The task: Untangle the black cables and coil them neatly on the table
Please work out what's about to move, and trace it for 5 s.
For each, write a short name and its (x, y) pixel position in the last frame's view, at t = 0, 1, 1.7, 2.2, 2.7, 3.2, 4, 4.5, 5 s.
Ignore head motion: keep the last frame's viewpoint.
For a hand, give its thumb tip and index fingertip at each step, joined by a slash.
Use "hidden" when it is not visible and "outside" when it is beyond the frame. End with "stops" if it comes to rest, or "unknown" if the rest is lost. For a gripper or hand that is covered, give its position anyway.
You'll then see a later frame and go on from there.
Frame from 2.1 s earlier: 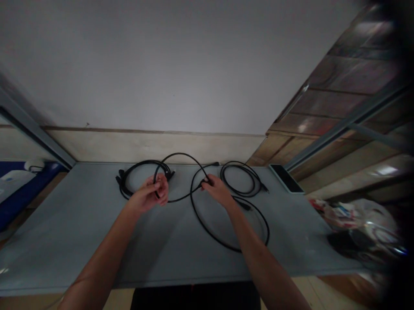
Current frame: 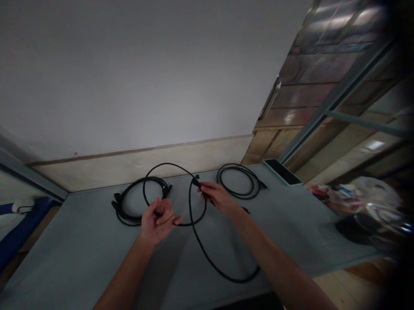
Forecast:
black HDMI cable: (193, 215) (199, 240) (190, 217) (199, 234) (188, 210) (195, 222) (183, 207) (180, 202) (175, 196)
left hand: (160, 197)/(164, 211) (191, 214)/(192, 212) (168, 194)/(169, 203) (185, 210)/(183, 216) (160, 190)/(158, 197) (175, 198)/(176, 203) (154, 186)/(154, 195) (152, 187)/(152, 195) (146, 194)/(148, 197)
right hand: (201, 189)/(199, 184) (192, 211)/(194, 217) (200, 190)/(200, 194) (196, 206)/(197, 211) (206, 187)/(202, 188) (205, 193)/(197, 190) (204, 192)/(197, 186) (205, 192)/(195, 185) (217, 203)/(193, 186)

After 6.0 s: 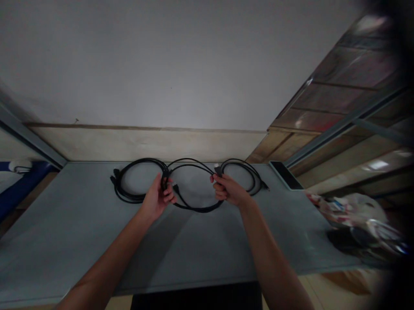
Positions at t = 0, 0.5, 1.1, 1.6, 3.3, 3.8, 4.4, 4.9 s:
black HDMI cable: (193, 185) (195, 233) (188, 216) (196, 218) (187, 180) (187, 180) (185, 181) (145, 171)
left hand: (162, 172)/(172, 181) (188, 194)/(189, 192) (175, 180)/(170, 185) (178, 194)/(180, 195) (165, 175)/(164, 180) unknown
right hand: (214, 176)/(214, 181) (198, 200)/(201, 203) (198, 187)/(201, 192) (201, 188)/(199, 193) (208, 175)/(208, 174) (210, 174)/(210, 176) (207, 171)/(207, 177) (166, 168)/(164, 164)

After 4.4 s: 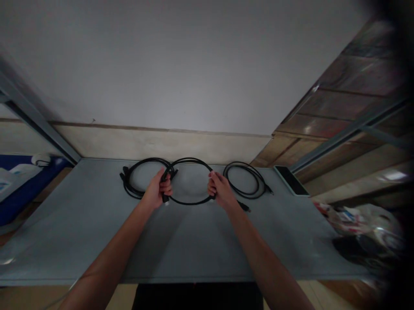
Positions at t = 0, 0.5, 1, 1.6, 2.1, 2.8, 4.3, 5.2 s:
black HDMI cable: (190, 181) (152, 170) (152, 176) stops
black HDMI cable: (245, 181) (245, 181) (245, 181) (244, 180) (231, 175) (234, 184) (224, 181) (218, 185)
left hand: (167, 169)/(169, 179) (132, 163)/(136, 170) (133, 168)/(135, 170) (145, 163)/(149, 161) (194, 194)/(197, 187) (184, 200)/(193, 190) (154, 175)/(147, 183) (180, 183)/(180, 184)
right hand: (212, 172)/(212, 178) (172, 168)/(170, 164) (169, 171)/(169, 171) (233, 191)/(235, 187) (194, 190)/(187, 188) (198, 186)/(192, 175) (239, 168)/(246, 180) (231, 169)/(236, 180)

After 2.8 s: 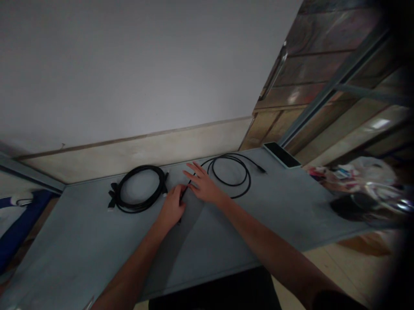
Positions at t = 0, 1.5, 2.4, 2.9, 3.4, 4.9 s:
black HDMI cable: (224, 174) (212, 175) (209, 179) (194, 207) (192, 193) (201, 214)
left hand: (181, 202)/(187, 190) (139, 186)/(135, 196) (170, 187)/(171, 187) (178, 190)/(180, 189) (155, 177)/(157, 179) (175, 183)/(177, 187)
right hand: (190, 184)/(183, 175) (227, 156)/(237, 167) (219, 160)/(228, 169) (190, 182)/(191, 188) (209, 170)/(208, 176) (198, 178)/(201, 182)

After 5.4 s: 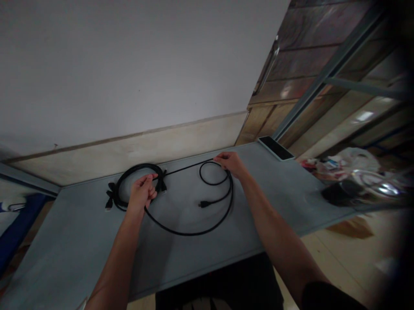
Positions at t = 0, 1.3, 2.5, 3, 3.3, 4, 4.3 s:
black HDMI cable: (197, 189) (195, 198) (203, 214) (199, 206) (192, 197) (196, 208) (201, 207)
left hand: (156, 175)/(157, 176) (154, 176)/(154, 184) (185, 193)/(189, 196) (160, 179)/(162, 185) (137, 172)/(141, 178) (157, 180)/(161, 178) (180, 191)/(183, 188)
right hand: (213, 158)/(215, 161) (202, 171)/(199, 173) (199, 186)/(197, 189) (212, 171)/(210, 175) (219, 161)/(220, 166) (213, 176)/(215, 180) (198, 179)/(200, 183)

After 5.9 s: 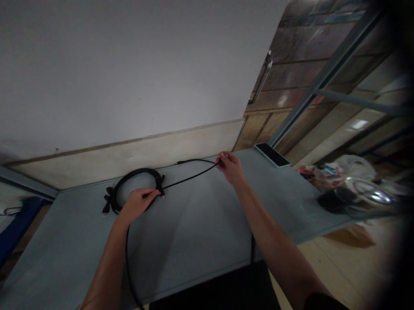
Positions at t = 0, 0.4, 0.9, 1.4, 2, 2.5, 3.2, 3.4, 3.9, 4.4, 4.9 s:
black HDMI cable: (188, 191) (189, 188) (192, 185) (195, 188) (196, 190) (192, 185) (191, 190) (190, 190) (201, 203) (196, 202) (198, 215)
left hand: (159, 192)/(162, 194) (164, 191)/(165, 191) (166, 191)/(169, 184) (174, 196)/(178, 193) (176, 198)/(178, 198) unknown
right hand: (220, 154)/(220, 156) (218, 156)/(218, 155) (211, 159)/(214, 161) (220, 156)/(223, 161) (240, 148)/(235, 162) (224, 152)/(223, 164) (194, 186)/(193, 191) (195, 181)/(194, 187) (190, 189)/(185, 189) (195, 173)/(192, 175) (191, 179)/(189, 185)

